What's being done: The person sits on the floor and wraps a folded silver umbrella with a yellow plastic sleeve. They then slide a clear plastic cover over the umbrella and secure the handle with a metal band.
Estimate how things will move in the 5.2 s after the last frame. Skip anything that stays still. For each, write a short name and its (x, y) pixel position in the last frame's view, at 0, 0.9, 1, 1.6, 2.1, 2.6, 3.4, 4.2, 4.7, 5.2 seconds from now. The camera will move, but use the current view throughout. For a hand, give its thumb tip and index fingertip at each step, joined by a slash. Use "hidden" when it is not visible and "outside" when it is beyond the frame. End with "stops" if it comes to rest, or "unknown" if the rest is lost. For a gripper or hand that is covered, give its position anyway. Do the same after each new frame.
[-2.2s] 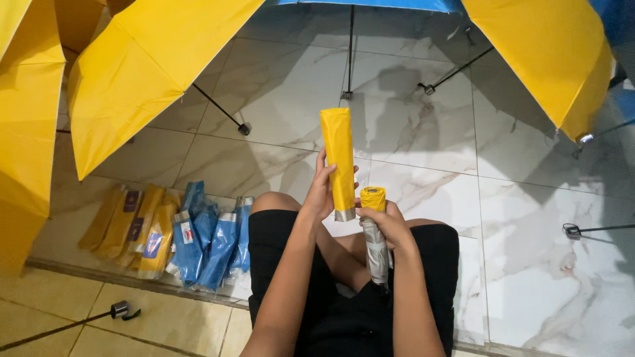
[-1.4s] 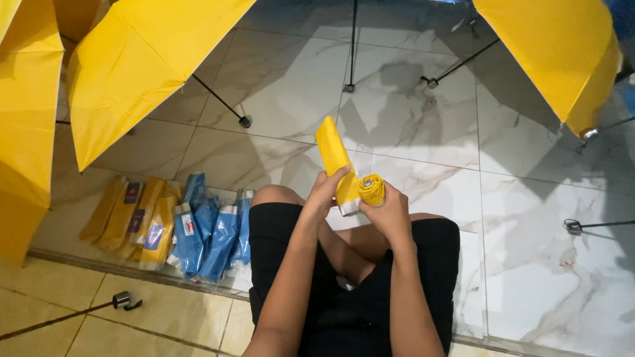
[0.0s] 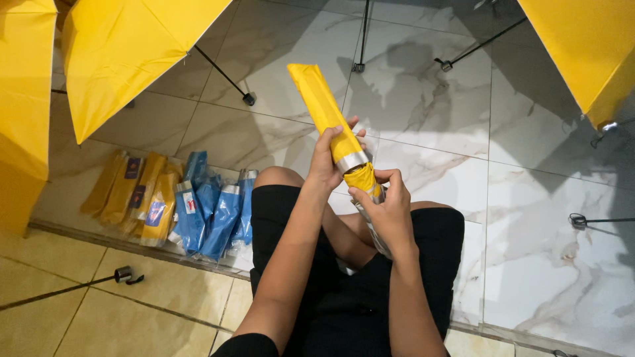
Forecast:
folded silver and yellow umbrella: (372, 206) (367, 222) (372, 203) (368, 214) (355, 179) (357, 181) (358, 183) (364, 178) (375, 184) (372, 191)
yellow umbrella sleeve: (326, 117) (345, 104) (348, 102) (345, 95) (307, 91) (304, 83) (313, 83) (305, 105) (313, 154) (316, 163)
left hand: (346, 130)/(347, 124) (374, 165)/(370, 135) (381, 166)/(367, 135) (371, 154)/(366, 144) (342, 124)/(338, 123) (344, 133)/(347, 125) (348, 136)/(355, 130) (357, 150)/(359, 139) (340, 157)/(333, 149) (344, 170)/(336, 161)
right hand: (348, 191)/(374, 178) (358, 182)/(379, 181) (355, 184)/(386, 184) (368, 182)/(389, 173) (367, 221)/(377, 209) (383, 205)/(366, 213) (386, 203)/(362, 220) (382, 213)/(390, 200) (416, 193)/(411, 190) (411, 202)/(406, 200)

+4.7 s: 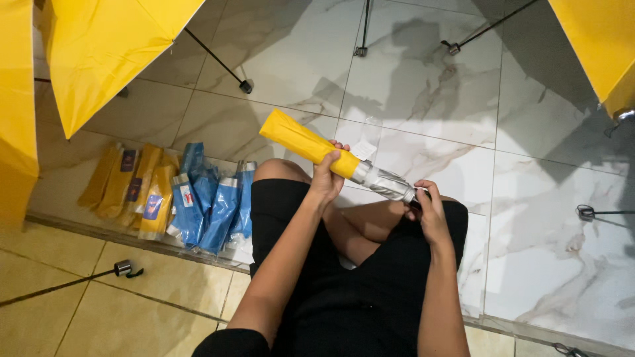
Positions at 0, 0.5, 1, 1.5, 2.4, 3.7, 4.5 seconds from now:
folded silver and yellow umbrella: (377, 178) (374, 184) (376, 185) (383, 180) (389, 158) (380, 170) (377, 175)
left hand: (340, 151)/(334, 142) (346, 163)/(337, 153) (348, 161)/(339, 154) (349, 150)/(344, 147) (340, 131)/(328, 127) (344, 136)/(336, 131) (351, 137)/(346, 135)
right hand: (420, 189)/(415, 185) (414, 195)/(410, 192) (411, 197)/(411, 195) (429, 194)/(424, 196) (431, 170)/(436, 159) (421, 179)/(421, 168) (396, 193)/(405, 174)

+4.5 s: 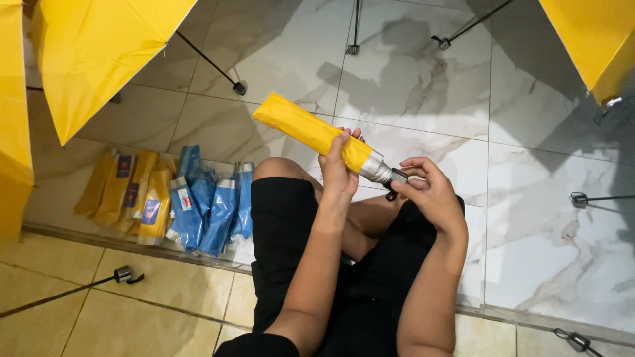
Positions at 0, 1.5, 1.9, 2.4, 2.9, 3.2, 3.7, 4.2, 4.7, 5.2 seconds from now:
folded silver and yellow umbrella: (375, 169) (371, 176) (371, 182) (366, 181) (382, 180) hidden hidden hidden hidden hidden
yellow umbrella sleeve: (316, 135) (314, 133) (319, 130) (313, 129) (329, 126) (336, 123) (394, 147) (393, 169) stops
left hand: (348, 132)/(343, 130) (343, 129)/(334, 131) (349, 132)/(340, 133) (342, 127)/(332, 132) (361, 132)/(353, 128) (367, 140)/(362, 132) (403, 197)/(377, 157) (391, 212)/(376, 175) (391, 208)/(377, 178) (393, 189)/(398, 179)
right hand: (394, 185)/(403, 166) (394, 184)/(396, 180) (405, 178)/(406, 178) (376, 197)/(379, 176) (371, 186)/(392, 175) (375, 188)/(400, 177) (406, 126)/(434, 111) (408, 119)/(401, 118) (382, 157)/(382, 160) (386, 155)/(384, 162)

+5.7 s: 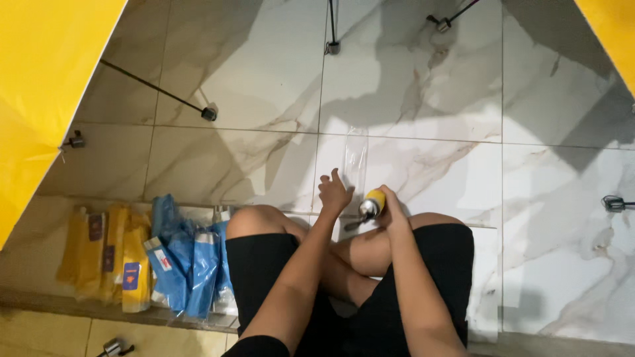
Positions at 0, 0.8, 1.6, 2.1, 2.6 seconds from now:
yellow umbrella sleeve: (374, 202) (379, 231) (369, 323) (367, 309) (366, 316)
clear plastic cover: (355, 163) (342, 163) (304, 183) (311, 178) (287, 178)
left hand: (353, 187)/(334, 171) (332, 176)/(331, 177) (309, 227)/(303, 235) (326, 282)/(316, 285) (299, 326)/(290, 262)
right hand: (373, 190)/(373, 197) (375, 195)/(363, 202) (375, 296)/(375, 259) (354, 306)/(376, 276) (353, 322)/(373, 316)

